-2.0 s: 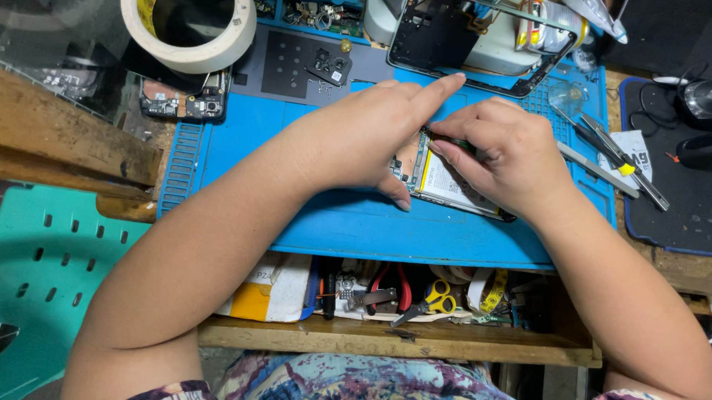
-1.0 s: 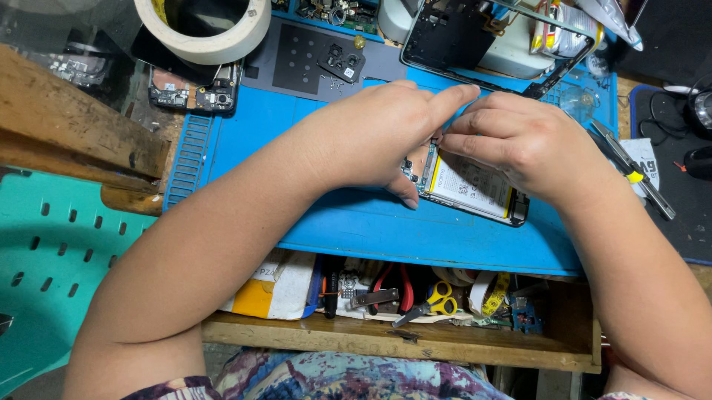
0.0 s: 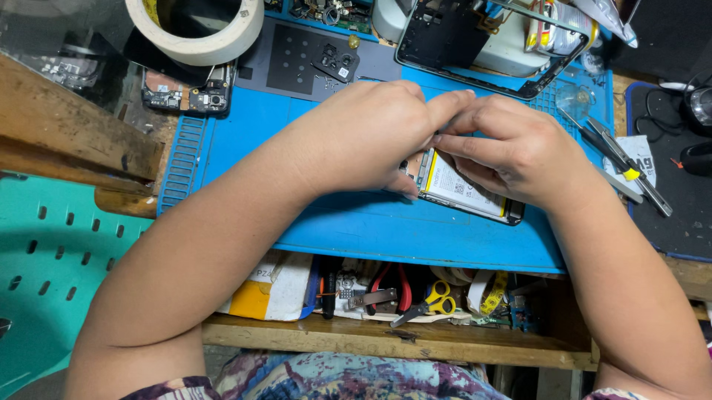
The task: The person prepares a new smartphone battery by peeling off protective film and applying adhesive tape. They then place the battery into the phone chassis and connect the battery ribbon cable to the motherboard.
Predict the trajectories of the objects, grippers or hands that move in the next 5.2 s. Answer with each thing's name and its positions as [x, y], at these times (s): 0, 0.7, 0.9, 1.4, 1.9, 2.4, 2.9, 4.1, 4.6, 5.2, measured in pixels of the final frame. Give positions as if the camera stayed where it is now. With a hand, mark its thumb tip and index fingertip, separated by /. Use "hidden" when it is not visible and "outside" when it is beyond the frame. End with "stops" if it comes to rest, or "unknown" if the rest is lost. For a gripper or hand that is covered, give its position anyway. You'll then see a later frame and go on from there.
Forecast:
opened smartphone with white battery: [438, 176] [439, 176] [439, 178] [438, 175] [450, 167] [456, 166] [456, 173] [496, 162] [495, 169] [490, 169]
left hand: [406, 192]/[465, 90] [413, 155]/[396, 139] [414, 148]/[398, 139] [414, 151]/[412, 137] [433, 169]/[442, 151] [434, 168]/[441, 161] [461, 163]/[466, 139] [463, 163]/[475, 144] [462, 170]/[479, 151] [452, 171]/[467, 152]
right hand: [456, 159]/[437, 141] [446, 155]/[434, 141] [448, 157]/[435, 142] [462, 159]/[444, 139] [568, 172]/[564, 160] [551, 203]/[556, 173] [480, 221]/[478, 180] [568, 188]/[598, 170] outside outside

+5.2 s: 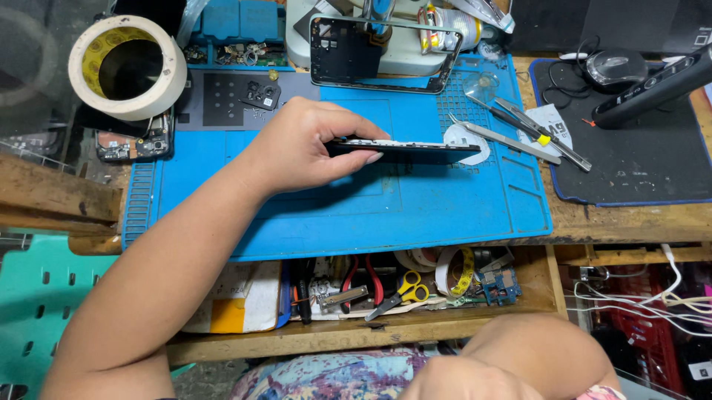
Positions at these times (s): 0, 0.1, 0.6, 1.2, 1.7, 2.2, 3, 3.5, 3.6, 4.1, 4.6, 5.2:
opened smartphone with white battery: [400, 151] [394, 151] [396, 155] [406, 153] [404, 149] [403, 149] [402, 148] [402, 136] stops
curved metal tweezers: [506, 140] [506, 140] [483, 130] [514, 108] [421, 141] [422, 146] [417, 144] [421, 119] [420, 116] [422, 110] stops
left hand: [369, 160]/[378, 141] [366, 161]/[376, 143] [359, 167]/[373, 143] [372, 169]/[371, 150] [376, 164]/[370, 146] [378, 163]/[374, 147] [378, 161]/[374, 145] [383, 138]/[375, 125] [383, 136]/[376, 122] stops
right hand: outside outside [494, 133]/[497, 117] [516, 106]/[509, 87] [458, 150]/[432, 135] [453, 150]/[431, 144] [446, 144]/[425, 144] [466, 129]/[430, 115] [466, 125]/[429, 110] [458, 115]/[430, 103] [461, 112]/[433, 100] [455, 111]/[433, 103]

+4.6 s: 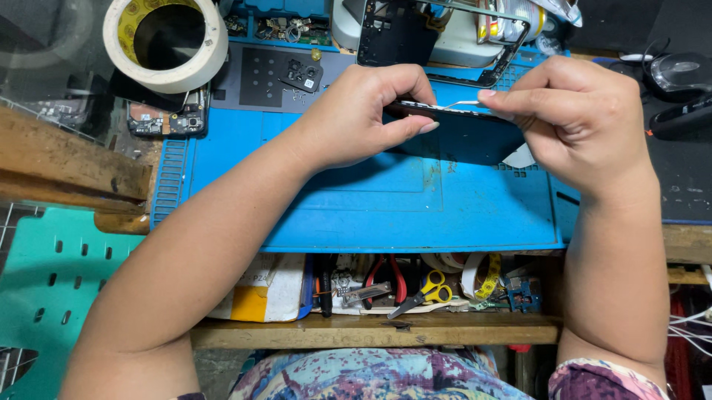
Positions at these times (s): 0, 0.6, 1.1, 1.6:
left hand: [431, 127]/[424, 110] [430, 124]/[422, 108] [420, 74]/[419, 104] [429, 133]/[436, 93]

